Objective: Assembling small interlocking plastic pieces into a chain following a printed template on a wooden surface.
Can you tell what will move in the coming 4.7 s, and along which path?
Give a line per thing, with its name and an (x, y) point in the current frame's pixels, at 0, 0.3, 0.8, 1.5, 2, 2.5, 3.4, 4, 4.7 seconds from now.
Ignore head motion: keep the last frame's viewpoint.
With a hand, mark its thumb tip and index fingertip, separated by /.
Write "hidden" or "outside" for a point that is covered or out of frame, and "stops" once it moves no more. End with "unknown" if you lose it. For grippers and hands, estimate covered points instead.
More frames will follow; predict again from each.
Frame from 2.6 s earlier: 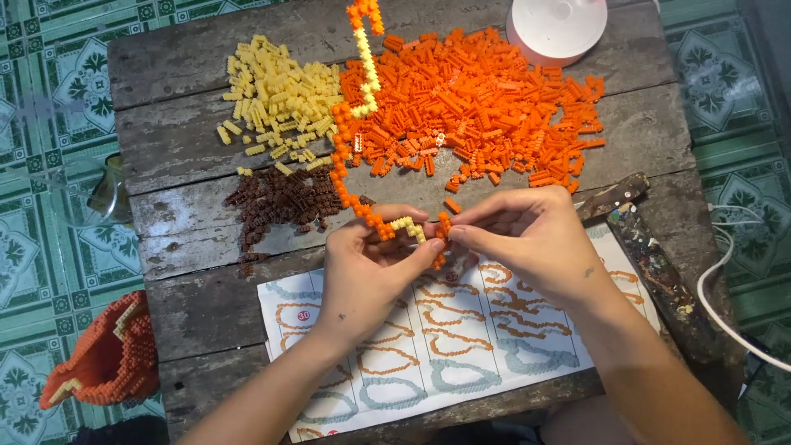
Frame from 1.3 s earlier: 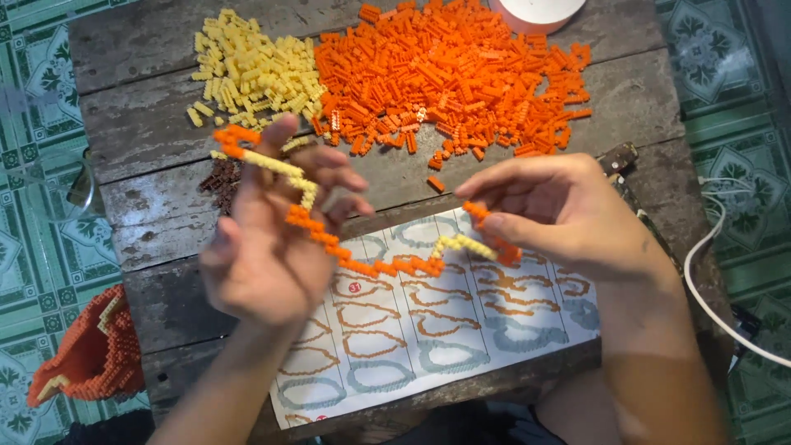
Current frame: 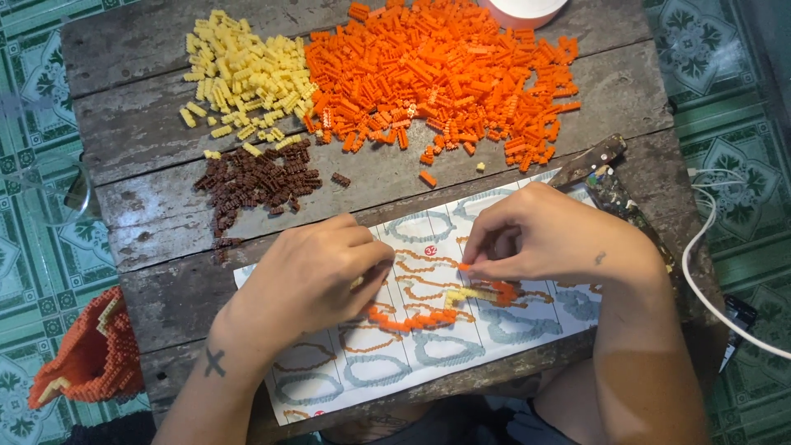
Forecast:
orange and yellow brick chain: (414, 323) (416, 324) (420, 322) (423, 315) (423, 310) (420, 296) (421, 297) (413, 298) (424, 304)
small orange brick: (428, 179) (428, 179) (432, 184) (444, 252) (438, 241) (445, 242) (443, 245) hidden hidden
left hand: (375, 270)/(380, 264) (392, 242)/(394, 240) (413, 192)/(423, 162) (436, 260)/(436, 253) (428, 251)/(426, 247) (433, 251)/(433, 246) (434, 253)/(432, 248) (429, 151)/(425, 141) (416, 268)/(420, 261)
right hand: (480, 275)/(478, 270) (478, 277)/(475, 269) (481, 268)/(475, 257) (471, 259)/(467, 250) (473, 255)/(465, 240) (461, 254)/(463, 240) (460, 251)/(459, 245) (454, 257)/(454, 246) (463, 275)/(457, 259)

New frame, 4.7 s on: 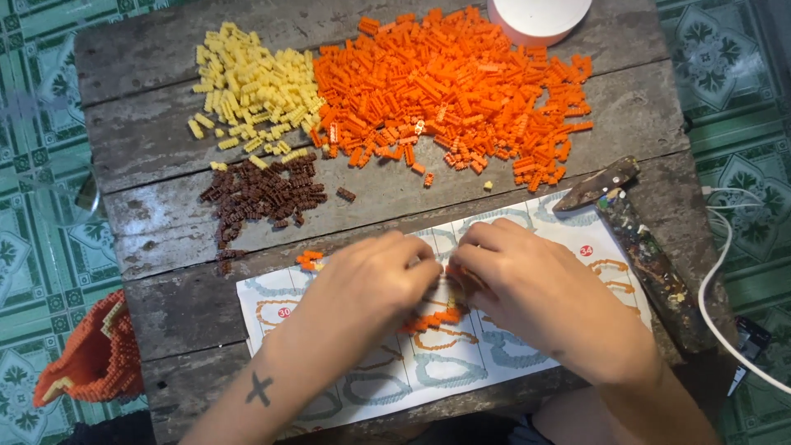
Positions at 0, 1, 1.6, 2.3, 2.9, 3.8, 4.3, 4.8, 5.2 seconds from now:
left hand: (421, 285)/(424, 278) (424, 280)/(424, 274) (430, 282)/(430, 273) (424, 276)/(421, 272) (421, 279)/(422, 274) (421, 280)/(420, 271) (424, 274)/(421, 270) (396, 246)/(402, 240) (337, 208)/(352, 214)
right hand: (468, 293)/(462, 276) (461, 291)/(460, 278) (462, 292)/(453, 274) (501, 290)/(467, 255) (503, 280)/(484, 262) (510, 285)/(486, 264) (531, 282)/(492, 264) (504, 282)/(481, 264) (479, 302)/(466, 269)

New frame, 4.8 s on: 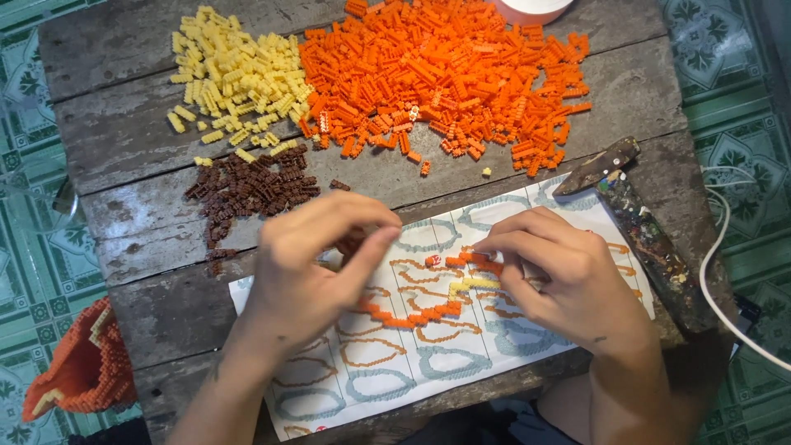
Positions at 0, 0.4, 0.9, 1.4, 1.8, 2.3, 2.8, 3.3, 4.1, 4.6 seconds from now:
left hand: (391, 237)/(397, 231) (326, 199)/(343, 205) (322, 195)/(339, 206) (349, 210)/(362, 221) (359, 212)/(373, 223) (363, 214)/(375, 222) (369, 220)/(379, 228) (380, 230)/(387, 238) (397, 245)/(399, 245) (425, 263)/(423, 257)
right hand: (504, 269)/(480, 251) (479, 290)/(465, 258) (479, 294)/(459, 261) (474, 305)/(460, 290) (475, 314)/(465, 299) (478, 315)/(465, 298) (481, 314)/(469, 298) (483, 312)/(470, 297) (497, 291)/(471, 269) (483, 286)/(477, 273)

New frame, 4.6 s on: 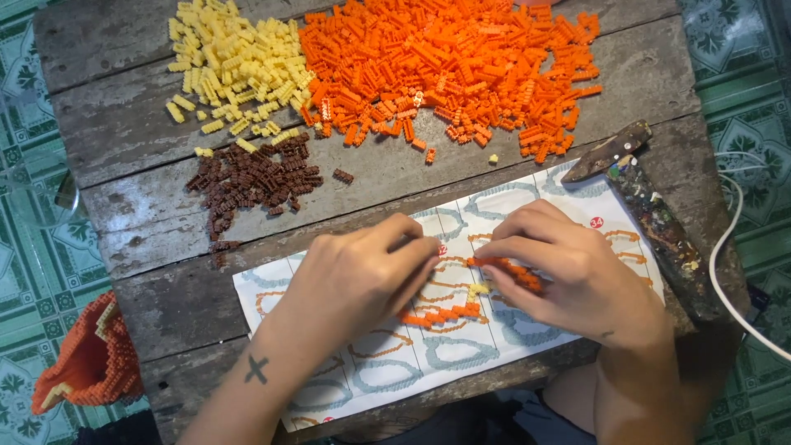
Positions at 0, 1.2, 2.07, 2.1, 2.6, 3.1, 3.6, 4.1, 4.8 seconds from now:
left hand: (429, 252)/(428, 247) (409, 249)/(406, 243) (406, 248)/(410, 240) (405, 249)/(410, 240) (405, 252)/(410, 243) (436, 274)/(439, 259) (440, 266)/(441, 257) stops
right hand: (489, 276)/(483, 262) (484, 275)/(480, 264) (489, 275)/(479, 261) (488, 275)/(479, 261) (513, 268)/(479, 246) (480, 280)/(476, 267) (469, 274)/(465, 261) stops

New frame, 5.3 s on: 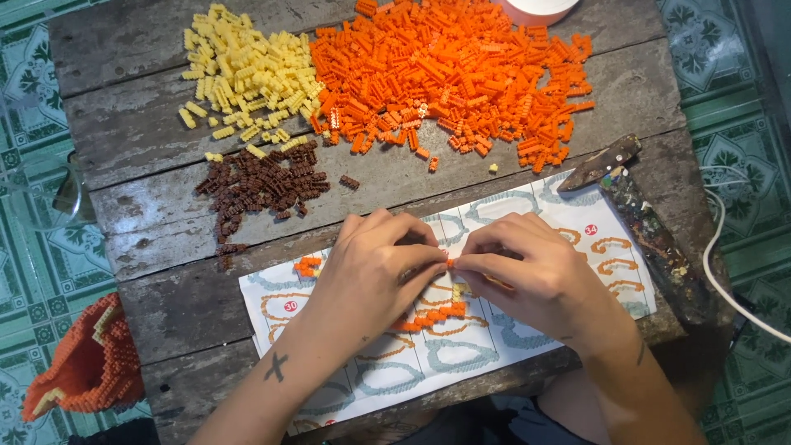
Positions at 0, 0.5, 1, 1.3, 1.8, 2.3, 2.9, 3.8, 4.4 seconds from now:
left hand: (442, 269)/(440, 262) (444, 269)/(442, 260) (443, 269)/(441, 263) (442, 270)/(442, 263) (441, 270)/(443, 259) (438, 271)/(447, 260) (453, 289)/(451, 277) (452, 284)/(452, 275) (448, 287)/(453, 270)
right hand: (465, 279)/(462, 268) (465, 279)/(461, 269) (464, 280)/(463, 269) (463, 283)/(465, 272) (463, 279)/(456, 255) (486, 290)/(471, 261) (485, 292)/(484, 268) (486, 286)/(485, 264) (485, 285)/(483, 267)

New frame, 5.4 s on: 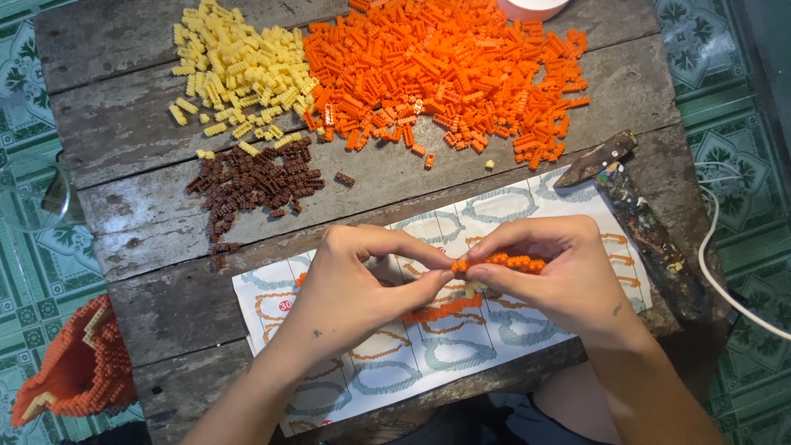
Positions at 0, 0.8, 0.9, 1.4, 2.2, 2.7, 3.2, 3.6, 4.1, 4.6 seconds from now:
orange and yellow brick chain: (439, 310) (440, 309) (439, 309) (440, 310) (440, 308) (439, 306) (440, 304) (438, 305) (456, 298) (417, 285)
left hand: (437, 285)/(447, 270) (442, 280)/(446, 270) (441, 281)/(447, 269) (440, 282)/(444, 272) (439, 281)/(448, 271) (441, 278)/(451, 260) (443, 271)/(452, 257) (444, 265)/(444, 251) (447, 300)/(448, 266) (404, 331)/(435, 308)
right hand: (479, 279)/(479, 261) (477, 277)/(476, 257) (477, 276)/(476, 258) (479, 277)/(476, 258) (480, 276)/(478, 258) (479, 270)/(479, 254) (469, 263)/(463, 247) (460, 272)/(454, 249) (501, 253)/(499, 233) (509, 297)/(505, 281)

